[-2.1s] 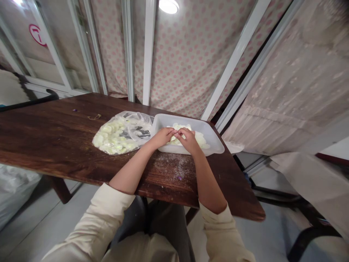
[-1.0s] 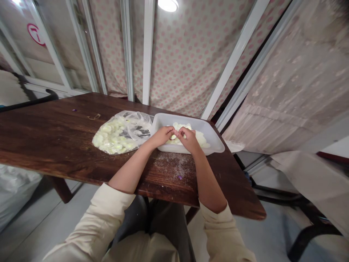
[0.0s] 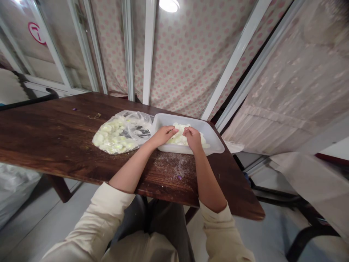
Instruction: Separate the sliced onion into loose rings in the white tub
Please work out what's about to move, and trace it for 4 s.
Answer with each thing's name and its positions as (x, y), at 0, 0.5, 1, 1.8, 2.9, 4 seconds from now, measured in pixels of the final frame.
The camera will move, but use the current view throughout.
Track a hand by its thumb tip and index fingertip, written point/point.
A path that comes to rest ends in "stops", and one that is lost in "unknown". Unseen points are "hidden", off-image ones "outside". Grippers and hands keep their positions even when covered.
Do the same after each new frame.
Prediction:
left hand: (179, 130)/(171, 136) (179, 131)/(175, 136) (176, 129)/(177, 133) (175, 129)/(176, 128) (177, 130)/(177, 127) (176, 129)/(171, 133)
right hand: (185, 128)/(183, 135) (184, 127)/(184, 130) (179, 131)/(181, 131) (177, 133)/(177, 139) (183, 128)/(183, 135) (185, 128)/(183, 133)

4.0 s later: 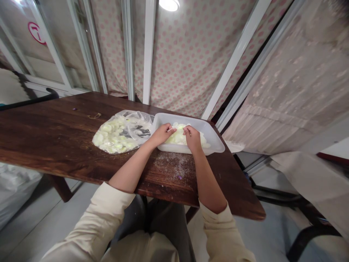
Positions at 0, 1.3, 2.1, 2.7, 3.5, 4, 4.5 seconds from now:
left hand: (176, 129)/(171, 133) (177, 129)/(174, 132) (177, 129)/(173, 132) (177, 129)/(177, 128) (177, 132)/(178, 126) (177, 129)/(177, 128) (179, 130)/(176, 134)
right hand: (185, 128)/(183, 133) (185, 128)/(185, 134) (187, 128)/(185, 130) (187, 128)/(186, 131) (181, 130)/(183, 134) (177, 132)/(177, 138) (181, 129)/(180, 135)

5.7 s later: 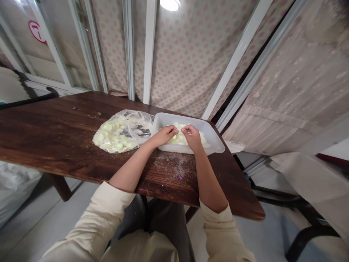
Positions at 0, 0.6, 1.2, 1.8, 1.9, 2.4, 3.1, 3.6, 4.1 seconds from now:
pale onion slice: (179, 130) (176, 130) (178, 129) (178, 129) (177, 128) (179, 129) (174, 127) (177, 129) (173, 127)
left hand: (179, 130)/(175, 135) (177, 130)/(176, 128) (179, 130)/(175, 133) (179, 130)/(173, 134) (179, 130)/(176, 130) (179, 132)/(180, 131) (178, 130)/(177, 126) (180, 131)/(173, 134) (177, 128)/(174, 127)
right hand: (182, 129)/(183, 132) (176, 133)/(177, 136) (180, 130)/(179, 132) (186, 127)/(186, 133) (185, 127)/(186, 133) (184, 128)/(183, 133) (187, 127)/(186, 132) (181, 129)/(182, 134) (186, 127)/(185, 128)

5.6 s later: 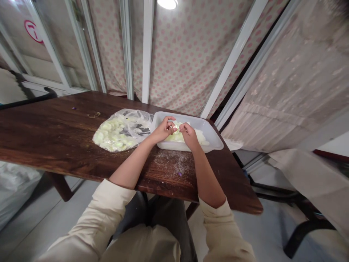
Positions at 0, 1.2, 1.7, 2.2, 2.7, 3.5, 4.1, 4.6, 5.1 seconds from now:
left hand: (177, 130)/(175, 121) (179, 132)/(175, 123) (179, 132)/(175, 124) (179, 132)/(175, 123) (182, 130)/(176, 121) (182, 128)/(176, 121) (183, 130)/(183, 124) (175, 123)/(174, 122) (179, 125)/(178, 120)
right hand: (181, 127)/(181, 130) (182, 127)/(184, 134) (179, 128)/(180, 132) (178, 128)/(179, 132) (194, 122)/(194, 124) (190, 123)/(189, 131) (184, 125)/(188, 134) (180, 127)/(181, 131) (185, 125)/(183, 130)

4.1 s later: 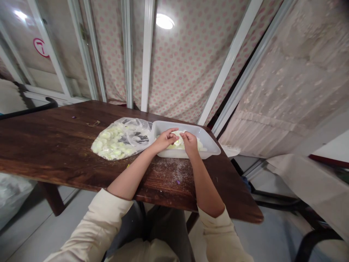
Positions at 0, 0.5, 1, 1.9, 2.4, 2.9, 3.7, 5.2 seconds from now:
left hand: (180, 137)/(180, 131) (173, 131)/(171, 129) (176, 133)/(175, 128) (176, 135)/(169, 130) (178, 136)/(172, 130) stops
right hand: (181, 133)/(186, 141) (178, 135)/(179, 139) (182, 132)/(180, 137) (179, 134)/(178, 139) (183, 132)/(184, 136) (180, 133)/(180, 140) stops

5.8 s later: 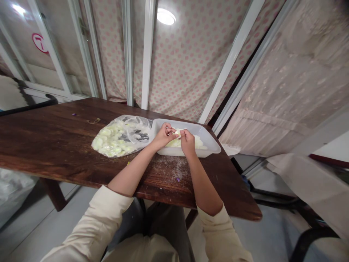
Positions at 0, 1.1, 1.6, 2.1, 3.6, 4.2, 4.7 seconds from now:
right hand: (181, 131)/(181, 138) (179, 131)/(180, 136) (180, 132)/(180, 138) (186, 130)/(186, 133) (180, 131)/(179, 134) (180, 131)/(180, 136) (189, 130)/(186, 135)

